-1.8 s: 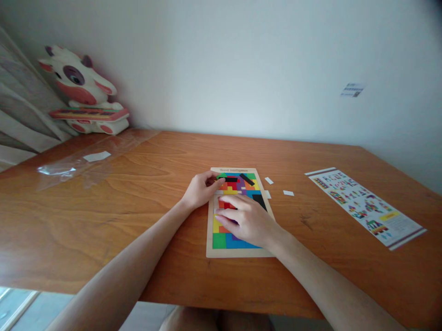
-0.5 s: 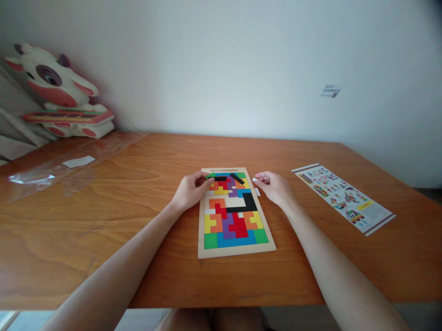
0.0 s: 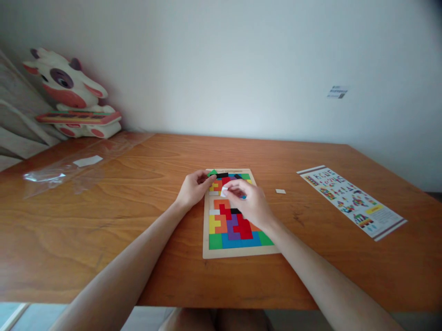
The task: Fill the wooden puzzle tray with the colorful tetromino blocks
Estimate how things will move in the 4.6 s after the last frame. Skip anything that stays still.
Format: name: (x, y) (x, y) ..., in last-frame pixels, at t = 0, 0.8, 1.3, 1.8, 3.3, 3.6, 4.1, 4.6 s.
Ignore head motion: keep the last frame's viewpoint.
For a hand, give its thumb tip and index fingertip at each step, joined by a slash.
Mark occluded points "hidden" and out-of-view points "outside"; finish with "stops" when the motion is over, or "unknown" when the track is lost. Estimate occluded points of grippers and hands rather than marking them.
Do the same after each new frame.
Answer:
small white rectangular block: (225, 191) (212, 206) stops
black bar block: (222, 176) (224, 178) (224, 180) (224, 180) (225, 179) (224, 180) (225, 179) (231, 184)
left hand: (216, 176)/(215, 178) (218, 180)/(217, 180) (218, 180)/(218, 181) (218, 181)/(218, 180) (218, 180)/(218, 180) (218, 180)/(218, 180) (220, 180)/(218, 180) (225, 185)/(218, 185)
right hand: (226, 190)/(225, 188) (236, 187)/(232, 185) (237, 192)/(238, 188) (245, 195)/(243, 189) (255, 186)/(252, 183) (262, 194)/(260, 191) (262, 196)/(262, 191) (243, 185)/(242, 182)

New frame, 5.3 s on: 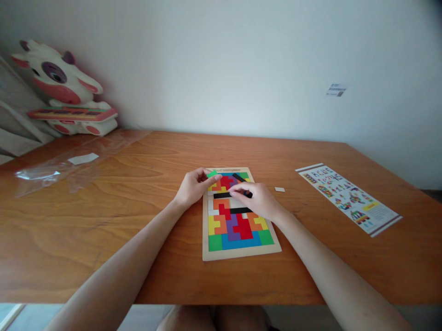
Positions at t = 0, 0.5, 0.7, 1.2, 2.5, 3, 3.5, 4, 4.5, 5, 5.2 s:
black bar block: (239, 177) (239, 177) (239, 177) (239, 177) (242, 179) (246, 182) (245, 186) (237, 204) stops
green square block: (212, 174) (212, 175) (212, 175) (210, 171) (220, 178) (220, 179) (221, 179) (221, 180) (232, 191) (234, 198) hidden
left hand: (221, 176)/(213, 179) (222, 177)/(214, 180) (221, 177)/(214, 179) (218, 173)/(216, 178) (223, 178)/(218, 181) (221, 179)/(219, 182) (222, 180)/(219, 184) (224, 182)/(220, 185) (231, 192)/(233, 186) (236, 198)/(234, 196) (238, 203)/(240, 200)
right hand: (233, 192)/(228, 193) (227, 195)/(225, 195) (228, 194)/(224, 195) (232, 200)/(215, 195) (246, 186)/(240, 180) (251, 185)/(249, 177) (249, 187)/(247, 185) (242, 202)/(235, 203) (255, 180)/(248, 179) (252, 184)/(246, 184) (258, 180)/(252, 179)

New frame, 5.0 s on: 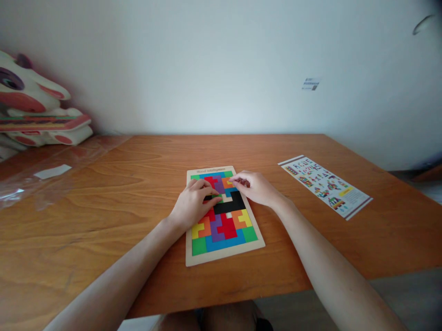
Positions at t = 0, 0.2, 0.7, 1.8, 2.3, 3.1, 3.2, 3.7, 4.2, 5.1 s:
small white rectangular block: (245, 188) (245, 188) (245, 188) hidden hidden (245, 188) (246, 188) (246, 189) (230, 198) (228, 200)
left hand: (219, 198)/(218, 196) (221, 203)/(223, 200) (224, 215)/(233, 208) (215, 198)/(220, 195) (215, 197)/(219, 195) (221, 208)/(227, 205) (225, 216)/(233, 211) (214, 196)/(218, 194) (215, 198)/(218, 197) (181, 171)/(175, 184)
right hand: (235, 183)/(229, 183) (240, 178)/(235, 177) (256, 182)/(256, 179) (220, 195)/(220, 193) (236, 182)/(236, 182) (243, 190)/(243, 189) (244, 190)/(244, 188) (246, 194)/(246, 188) (230, 197)/(231, 193) (233, 177)/(229, 179)

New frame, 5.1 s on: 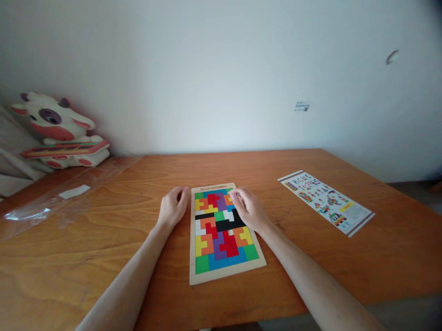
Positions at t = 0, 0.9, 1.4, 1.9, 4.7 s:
wooden puzzle tray: (221, 231) (221, 231) (221, 231) (220, 227) (187, 181)
bunch of colorful puzzle blocks: (221, 233) (221, 233) (221, 233) (219, 229) (175, 211)
left hand: (187, 189)/(181, 202) (187, 229)/(186, 226) (188, 256)/(180, 232) (229, 302)/(209, 236) (170, 195)/(176, 191)
right hand: (234, 195)/(230, 196) (259, 223)/(255, 216) (255, 243)/(259, 224) (228, 232)/(217, 220) (187, 205)/(186, 179)

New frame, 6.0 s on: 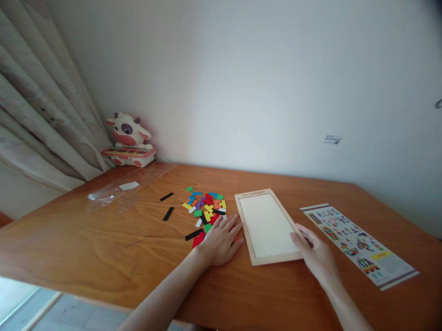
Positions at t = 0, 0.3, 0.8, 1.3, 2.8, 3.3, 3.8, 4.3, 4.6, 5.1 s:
wooden puzzle tray: (268, 226) (257, 231) (250, 234) stops
bunch of colorful puzzle blocks: (206, 214) (205, 211) (201, 214) (203, 212) (200, 223) (206, 218) stops
orange puzzle block: hidden hidden hidden hidden hidden hidden (213, 198) (234, 217) (242, 216) (245, 213)
left hand: (243, 243)/(247, 227) (219, 220)/(222, 215) (217, 208)/(217, 203) (217, 209)/(218, 202) (209, 208)/(214, 204) (216, 208)/(219, 205) (210, 201)/(218, 198) (234, 222)/(231, 217) (218, 224)/(214, 223) (212, 226)/(206, 221)
right hand: (293, 231)/(295, 225) (281, 243)/(285, 234) (272, 237)/(269, 227) (263, 214)/(259, 201) (261, 212)/(261, 200) (262, 212)/(261, 200) (261, 210)/(258, 200) (239, 222)/(237, 214) (244, 216)/(242, 217) (249, 212)/(248, 212)

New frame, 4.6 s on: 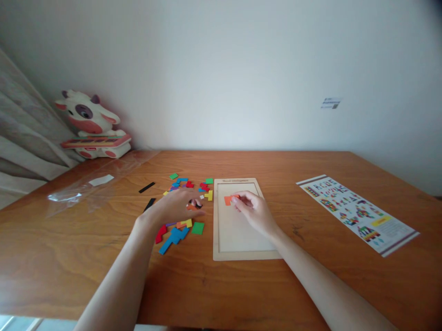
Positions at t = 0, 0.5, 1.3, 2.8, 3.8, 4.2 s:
orange puzzle block: (231, 200) (235, 195) (240, 192) (238, 212) (231, 232) (228, 234)
orange puzzle block: (193, 208) (191, 211) (225, 202) (228, 232) (223, 245) (223, 245)
left hand: (204, 211)/(200, 211) (198, 214)/(192, 209) (225, 199)/(226, 198) (233, 222)/(228, 222) (223, 237)/(221, 235) (221, 238)/(220, 233)
right hand: (233, 199)/(232, 200) (238, 194)/(238, 194) (241, 193)/(242, 189) (235, 216)/(236, 206) (231, 235)/(230, 227) (229, 242)/(228, 230)

